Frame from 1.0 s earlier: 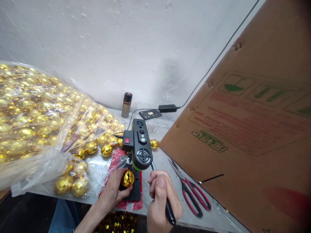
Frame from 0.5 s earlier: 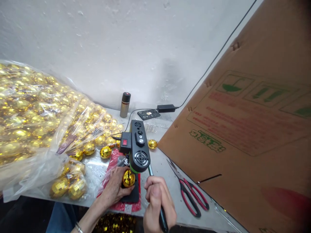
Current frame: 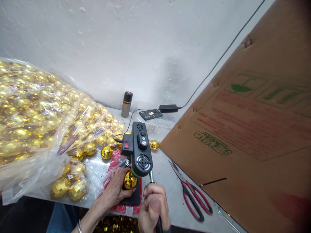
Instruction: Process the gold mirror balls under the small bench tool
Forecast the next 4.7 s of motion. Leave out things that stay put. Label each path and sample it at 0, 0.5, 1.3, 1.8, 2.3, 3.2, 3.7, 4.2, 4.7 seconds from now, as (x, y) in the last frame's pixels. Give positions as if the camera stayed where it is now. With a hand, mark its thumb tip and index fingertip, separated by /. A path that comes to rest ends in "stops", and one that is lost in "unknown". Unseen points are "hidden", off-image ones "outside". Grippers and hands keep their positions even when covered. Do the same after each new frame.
gold mirror ball: (106, 153) (106, 153) (106, 153) (106, 153) (106, 153) (111, 155) (124, 176) (126, 181) (130, 181)
drill press lever with black grip: (156, 206) (156, 205) (155, 205) (152, 204) (154, 205) (160, 204) (163, 204) stops
left hand: (130, 188)/(130, 175) (131, 188)/(131, 173) (131, 187)/(131, 172) (131, 188)/(132, 173) (132, 187)/(132, 170) (117, 153)/(114, 148) (126, 177)/(124, 166) (129, 184)/(128, 171) (134, 186)/(133, 172)
right hand: (155, 197)/(142, 207) (155, 199)/(142, 207) (154, 198)/(143, 207) (151, 200)/(139, 207) (154, 195)/(143, 203) (158, 188)/(147, 206) (158, 186)/(148, 202) (158, 188)/(147, 204) (159, 189)/(145, 205)

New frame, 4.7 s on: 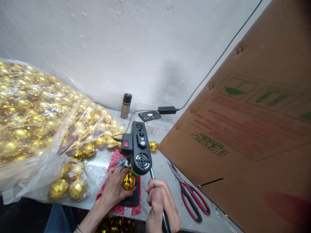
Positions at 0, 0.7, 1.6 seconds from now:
drill press lever with black grip: (160, 204) (153, 203) (149, 202)
right hand: (157, 188)/(143, 203) (152, 196)/(141, 206) (148, 198)/(137, 205)

